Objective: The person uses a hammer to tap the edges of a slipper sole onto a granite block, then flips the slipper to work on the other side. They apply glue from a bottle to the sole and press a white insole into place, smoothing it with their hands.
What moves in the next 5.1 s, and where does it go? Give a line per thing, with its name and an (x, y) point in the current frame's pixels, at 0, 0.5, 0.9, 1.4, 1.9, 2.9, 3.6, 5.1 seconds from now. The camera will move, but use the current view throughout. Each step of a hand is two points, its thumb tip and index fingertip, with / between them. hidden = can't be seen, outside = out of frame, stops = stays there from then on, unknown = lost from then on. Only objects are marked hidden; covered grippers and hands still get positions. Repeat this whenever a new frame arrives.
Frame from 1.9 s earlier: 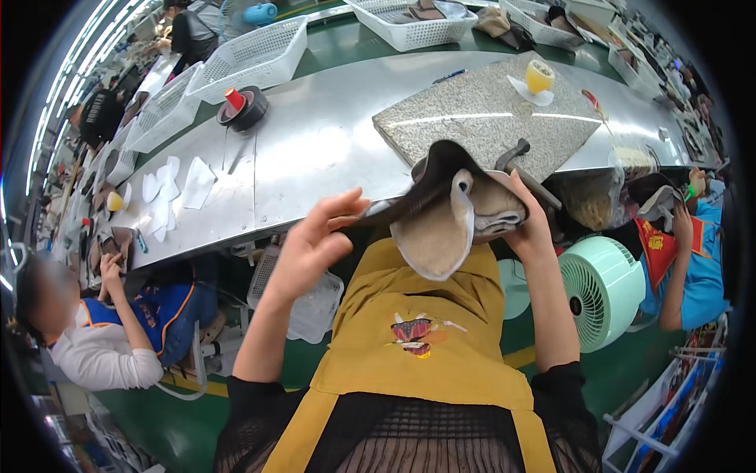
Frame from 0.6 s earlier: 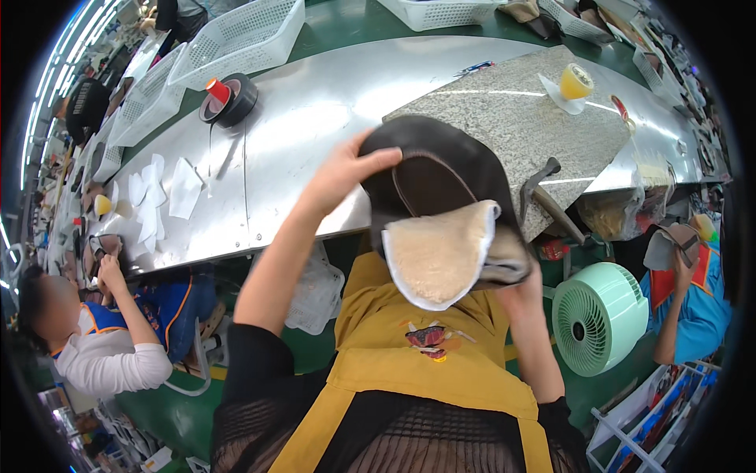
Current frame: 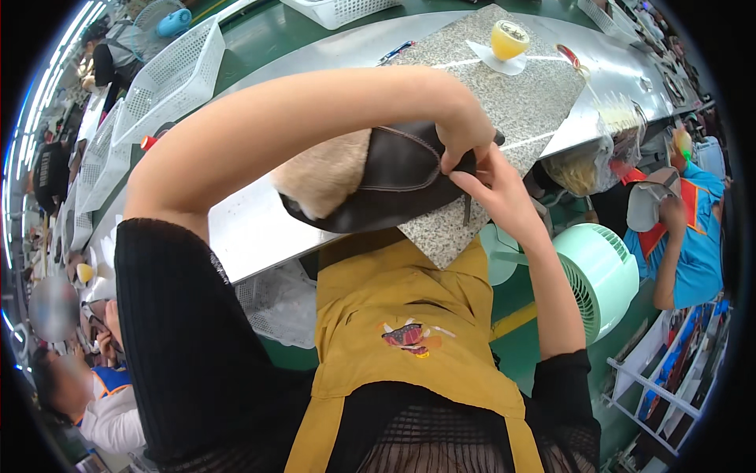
brown fleece-lined shoe upper: (369, 175) (380, 155) (391, 132) (380, 138) stops
cobbler's hammer: (469, 208) (469, 208) (469, 208) (469, 208) (479, 174) (443, 177) (428, 185) (434, 183)
left hand: (439, 168)/(455, 158) (364, 209)/(381, 180) (363, 118)/(378, 108) (396, 198)/(402, 181) (396, 199)/(396, 190) (393, 205)/(392, 195) (385, 231)/(398, 208) (388, 230)/(398, 208)
right hand: (462, 172)/(469, 136) (462, 155)/(462, 135) (427, 219)/(431, 187) (431, 192)/(424, 180) (500, 194)/(502, 167) (449, 210)/(440, 183) (438, 214)/(428, 185) (452, 205)/(448, 189)

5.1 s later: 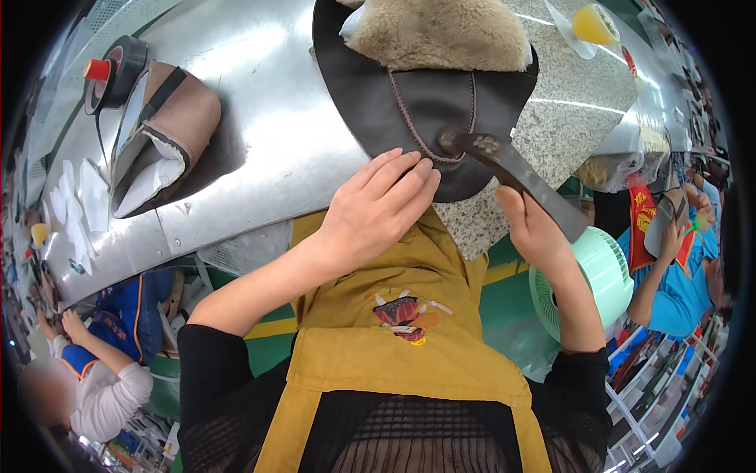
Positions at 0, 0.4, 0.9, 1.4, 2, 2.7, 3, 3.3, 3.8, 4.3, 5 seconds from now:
cobbler's hammer: (513, 177) (516, 171) (511, 178) (505, 180) (507, 162) (525, 150) (518, 161) (480, 140) (537, 192) (510, 202) (515, 191)
left hand: (410, 201)/(431, 177) (409, 202)/(429, 177) (411, 201)/(431, 177) (412, 202)/(431, 175) (408, 199)/(431, 175) (412, 198)/(432, 177) (407, 199)/(428, 180) (404, 199)/(426, 180) (404, 195)/(430, 178) (395, 202)/(416, 186) (391, 206)/(409, 193)
right hand: (499, 191)/(497, 168) (503, 192)/(501, 167) (499, 198)/(494, 170) (494, 196)/(484, 167) (495, 179)/(488, 163) (504, 178)/(502, 165) (501, 181)/(497, 164) (469, 160)/(457, 141) (528, 213)/(520, 199) (491, 228)/(494, 209) (502, 222)/(503, 212)

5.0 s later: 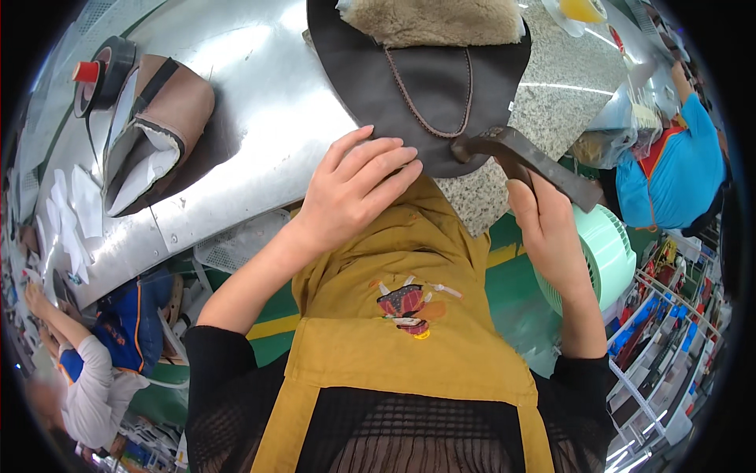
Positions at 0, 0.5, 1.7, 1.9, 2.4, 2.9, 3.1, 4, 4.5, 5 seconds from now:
brown fleece-lined shoe upper: (423, 64) (425, 64) (425, 59) (425, 59) (425, 59) (425, 59) (425, 59) (416, 50) (502, 94) (423, 34)
cobbler's hammer: (520, 161) (525, 161) (428, 69) (453, 108) (520, 137) (519, 73) (520, 145) (560, 86) (572, 97) (572, 97)
left hand: (394, 182)/(412, 168) (385, 191)/(402, 179) (376, 203)/(388, 189) (368, 208)/(378, 197) (376, 209)/(386, 198) (382, 199)/(391, 188) (368, 194)/(378, 181) outside (477, 77)/(606, 39) unknown
right hand: (508, 193)/(508, 184) (520, 180)/(517, 169) (426, 114)/(429, 98) (448, 144)/(447, 125) (516, 169)/(517, 152) (514, 107)/(514, 95) (510, 173)/(510, 151) (556, 109)/(560, 93) (522, 141)/(534, 119) (522, 104)/(482, 89)

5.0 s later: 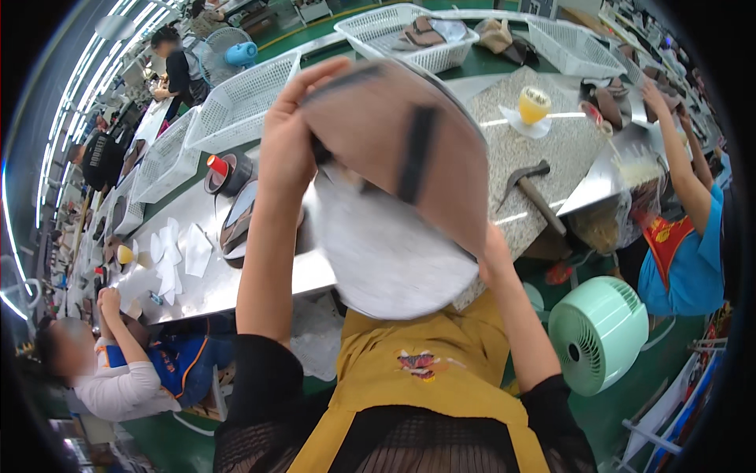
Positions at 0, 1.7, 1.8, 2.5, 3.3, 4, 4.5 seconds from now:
brown fleece-lined shoe upper: (399, 183) (394, 242) (395, 236) (397, 203) (397, 203) (395, 193) (388, 199)
yellow glue bottle: (533, 104) (533, 104) (533, 104) (523, 105) (616, 172) (523, 227) (450, 228)
left hand: (330, 95)/(340, 68) (423, 200)/(442, 184) (423, 197)/(441, 184) (493, 128)/(503, 125) (499, 118)/(502, 114) (419, 226)/(429, 215) (395, 258)/(400, 244)
right hand: (476, 210)/(454, 208) (452, 236)/(451, 219) (447, 235)/(447, 219) (514, 108)/(525, 79) (633, 159)/(614, 146) (539, 220)/(534, 193) (449, 240)/(461, 189)

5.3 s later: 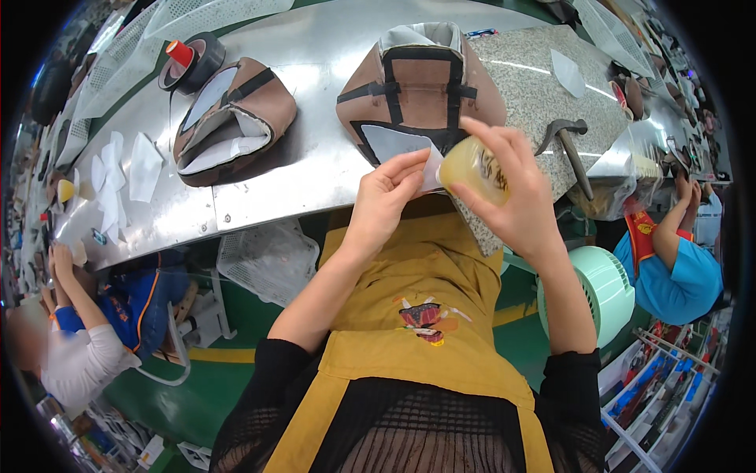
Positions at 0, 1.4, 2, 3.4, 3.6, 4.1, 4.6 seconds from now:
brown fleece-lined shoe upper: (419, 109) (423, 102) (413, 103) (448, 138) (452, 153) (477, 143) (467, 134)
yellow glue bottle: (475, 173) (622, 139) (579, 72) (585, 69) stops
left hand: (420, 171)/(426, 152) (433, 183)/(453, 156) (449, 165)/(461, 137) (406, 169)/(410, 152) (411, 178)/(413, 153) (447, 182)/(445, 142) (436, 172)/(429, 135)
right hand: (459, 188)/(470, 126) (628, 135)/(636, 112) (569, 64)/(585, 50) (494, 168)/(502, 140) (523, 207)/(528, 179) (465, 156)/(461, 128) (471, 180)/(479, 176)

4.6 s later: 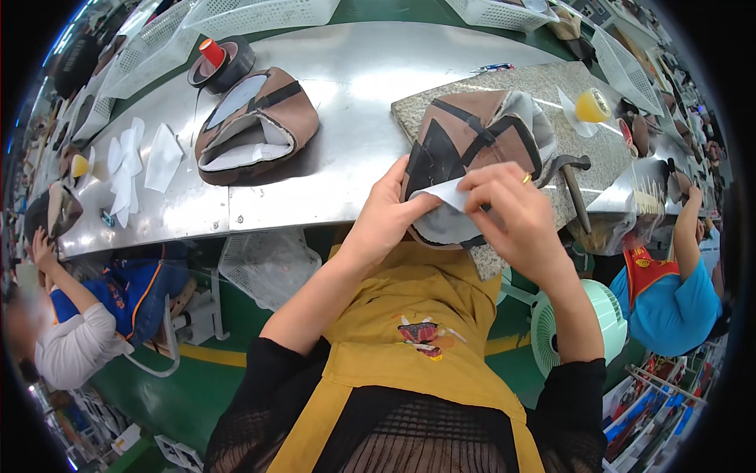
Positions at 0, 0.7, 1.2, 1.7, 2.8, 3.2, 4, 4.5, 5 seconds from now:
brown fleece-lined shoe upper: (475, 163) (472, 158) (471, 155) (471, 155) (465, 146) (472, 146) (476, 140) (480, 142) (472, 147)
yellow glue bottle: (592, 106) (592, 106) (581, 105) (583, 107) (506, 133) (446, 138) (468, 159) (490, 168) (595, 107)
left hand: (443, 196)/(439, 161) (437, 186)/(432, 150) (419, 133)/(417, 92) (544, 102)/(552, 106) (425, 185)/(437, 187) (437, 182)/(448, 189) (440, 179)/(451, 183) (435, 181)/(444, 187) (427, 190)/(434, 183)
right hand: (474, 205)/(481, 202) (576, 120)/(583, 90) (574, 108)/(588, 87) (578, 110)/(592, 89) (499, 150)/(506, 85) (437, 164)/(425, 105) (461, 178)/(445, 119) (491, 176)/(488, 114) (586, 103)/(604, 90)

